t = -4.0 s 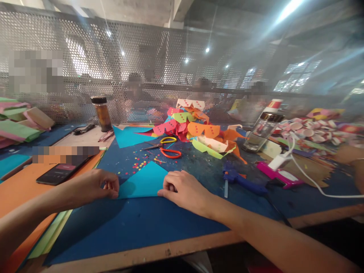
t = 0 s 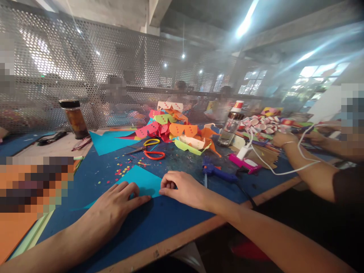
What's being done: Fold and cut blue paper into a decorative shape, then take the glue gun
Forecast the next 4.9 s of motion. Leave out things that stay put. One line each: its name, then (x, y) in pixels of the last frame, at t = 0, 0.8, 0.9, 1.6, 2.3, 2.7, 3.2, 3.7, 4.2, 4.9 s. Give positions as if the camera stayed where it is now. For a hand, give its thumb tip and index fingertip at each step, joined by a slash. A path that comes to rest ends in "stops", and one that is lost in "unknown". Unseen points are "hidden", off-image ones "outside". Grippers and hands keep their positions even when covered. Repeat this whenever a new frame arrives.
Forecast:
left hand: (131, 200)/(152, 200) (130, 199)/(152, 199) (130, 199)/(152, 199) (130, 199)/(152, 198) (129, 199)/(151, 199) (131, 200)/(151, 199) (132, 200)/(152, 200) (131, 199)/(152, 199) (131, 198)/(151, 199) (137, 197)/(139, 199)
right hand: (160, 193)/(164, 191) (163, 190)/(171, 190) (164, 190)/(171, 190) (171, 187)/(173, 187) (183, 182)/(173, 185) (155, 194)/(155, 194) (166, 192)/(161, 193) (182, 187)/(174, 190) (158, 184)/(153, 187) (150, 196)/(147, 195)

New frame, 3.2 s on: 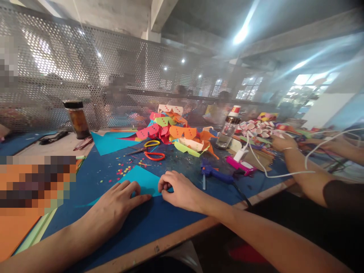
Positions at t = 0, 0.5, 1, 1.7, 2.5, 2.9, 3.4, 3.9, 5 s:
left hand: (134, 199)/(153, 199) (133, 198)/(153, 198) (133, 197)/(152, 197) (138, 196)/(141, 198) (139, 195)/(141, 197) (133, 195)/(135, 198) (127, 196)/(129, 199) (125, 198)/(126, 201) (118, 199)/(117, 203)
right hand: (166, 192)/(161, 193) (181, 187)/(173, 189) (159, 183)/(154, 186) (151, 195)/(148, 194) stops

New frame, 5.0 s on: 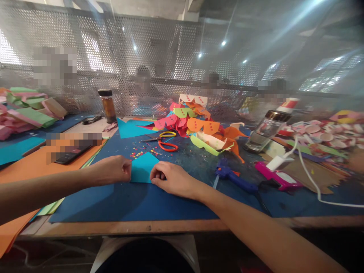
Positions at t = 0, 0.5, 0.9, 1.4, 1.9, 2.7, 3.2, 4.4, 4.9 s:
left hand: (126, 177)/(125, 180) (124, 178)/(122, 180) (121, 177)/(121, 180) (114, 177)/(113, 180) (103, 176)/(103, 180) (96, 175)/(93, 179) (107, 167)/(107, 168) (131, 181)/(130, 181) (115, 179)/(116, 178)

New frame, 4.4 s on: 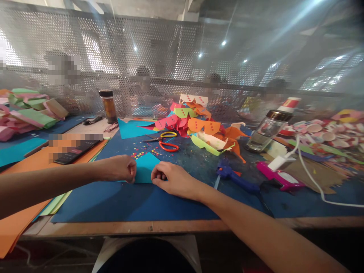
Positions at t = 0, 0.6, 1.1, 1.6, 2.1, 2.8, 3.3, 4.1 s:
left hand: (132, 181)/(131, 181) (117, 180)/(117, 179) (106, 179)/(106, 178) (94, 175)/(94, 176) (134, 177)/(134, 181) (134, 176)/(135, 181) (134, 177)/(134, 182) (135, 181)/(134, 183)
right hand: (157, 180)/(154, 181) (156, 180)/(154, 180) (156, 180)/(154, 181) (156, 180)/(154, 180) (154, 180)/(153, 180) (157, 182)/(156, 180) (180, 183)/(175, 182) (167, 183)/(165, 181)

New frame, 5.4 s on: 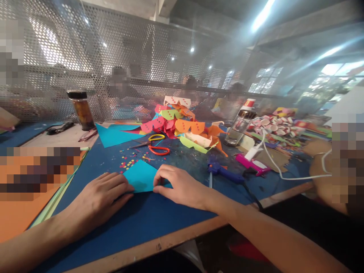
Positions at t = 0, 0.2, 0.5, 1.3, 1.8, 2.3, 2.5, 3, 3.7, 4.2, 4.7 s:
left hand: (129, 194)/(133, 193) (129, 193)/(133, 196) (128, 197)/(131, 200) (123, 193)/(119, 200) (108, 194)/(105, 200) (108, 197)/(104, 197) (108, 198)/(102, 197) (108, 198)/(104, 199) (103, 198)/(125, 199) (119, 194)/(124, 204) (121, 197)/(138, 197)

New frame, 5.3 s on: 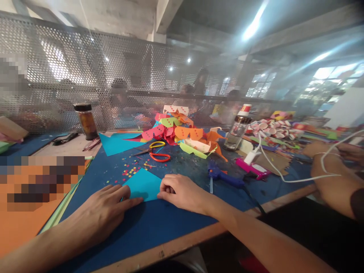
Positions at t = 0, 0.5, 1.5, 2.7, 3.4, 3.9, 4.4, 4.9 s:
left hand: (123, 203)/(144, 203) (122, 204)/(143, 203) (134, 209)/(148, 201) stops
right hand: (159, 196)/(165, 196) (165, 195)/(172, 195) (173, 191)/(180, 193) (158, 193)/(160, 193) (151, 198)/(153, 197) (155, 196)/(156, 196) (171, 194)/(170, 194) (180, 192)/(178, 193)

